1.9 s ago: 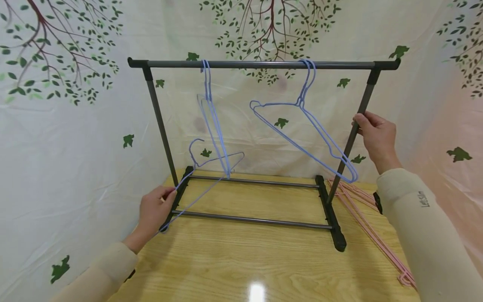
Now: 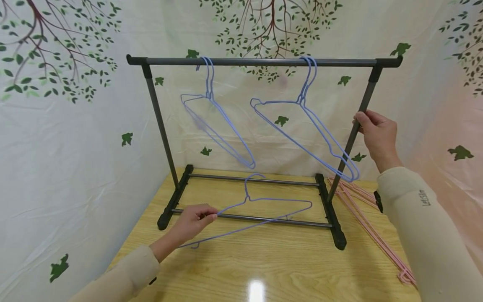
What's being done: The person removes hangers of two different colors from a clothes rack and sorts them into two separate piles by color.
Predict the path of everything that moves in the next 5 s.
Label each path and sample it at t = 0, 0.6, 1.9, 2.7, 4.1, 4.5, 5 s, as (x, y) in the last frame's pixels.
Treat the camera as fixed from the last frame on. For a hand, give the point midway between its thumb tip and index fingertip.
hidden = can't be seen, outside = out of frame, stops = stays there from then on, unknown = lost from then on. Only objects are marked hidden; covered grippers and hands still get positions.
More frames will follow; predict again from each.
blue wire hanger with small hooks: (248, 213) (248, 228) (253, 266) (253, 274) stops
left hand: (218, 216) (222, 221) (225, 247) (226, 253) (196, 131) (204, 120) (217, 117)

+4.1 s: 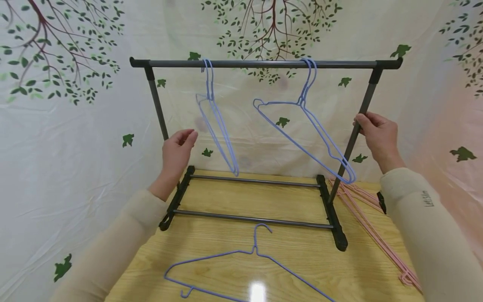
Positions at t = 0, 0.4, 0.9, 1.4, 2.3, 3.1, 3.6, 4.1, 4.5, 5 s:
blue wire hanger: (215, 128) (215, 128) (215, 127) (214, 127) (199, 122) (191, 120) (184, 131) (184, 147) (189, 159) (192, 171)
left hand: (198, 132) (205, 121) (219, 118) (218, 120) (201, 118) (190, 121) (184, 135) (184, 153) (186, 164) (189, 175)

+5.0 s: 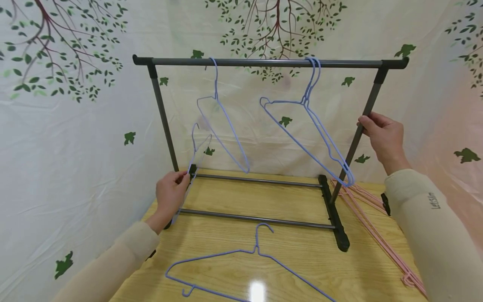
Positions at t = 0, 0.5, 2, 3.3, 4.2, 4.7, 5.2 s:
blue wire hanger: (192, 170) (203, 175) (222, 193) (255, 242) (254, 265) (254, 270) (254, 271)
left hand: (189, 174) (195, 181) (204, 197) (229, 230) (229, 248) (228, 251) (229, 244)

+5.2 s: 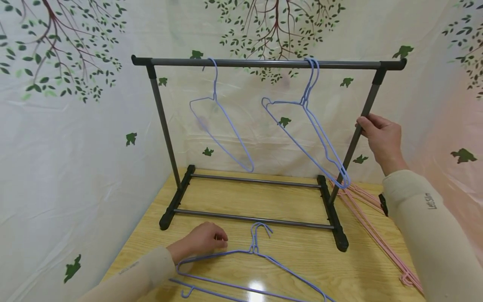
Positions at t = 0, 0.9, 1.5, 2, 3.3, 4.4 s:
blue wire hanger: (221, 126) (221, 126) (221, 126) (221, 126) (218, 126) (204, 129)
left hand: (228, 244) (216, 180) (210, 133) (220, 116) (222, 114) (207, 117)

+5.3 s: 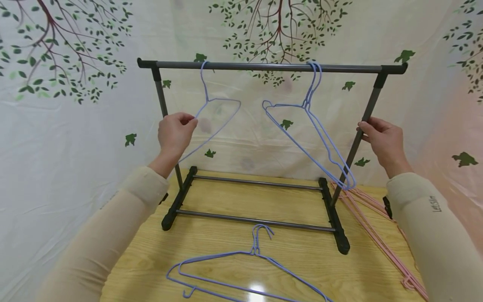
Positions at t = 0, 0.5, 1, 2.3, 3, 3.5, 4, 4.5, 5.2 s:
blue wire hanger: (208, 122) (213, 121) (215, 119) (216, 138) (221, 173) (233, 196) (244, 216) (253, 237) (255, 252)
left hand: (196, 119) (197, 118) (196, 117) (195, 138) (201, 169) (213, 188) (224, 205) (231, 220) (234, 231)

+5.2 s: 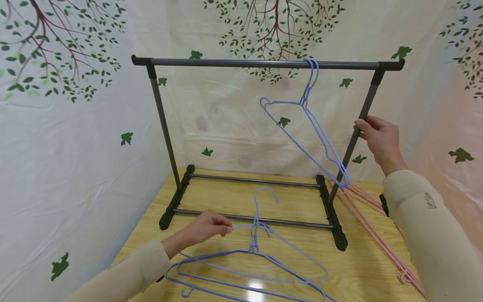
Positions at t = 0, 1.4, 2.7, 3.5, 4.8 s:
blue wire hanger: (254, 250) (254, 268) (255, 279) stops
left hand: (233, 230) (236, 247) (242, 226) (266, 152) (320, 130)

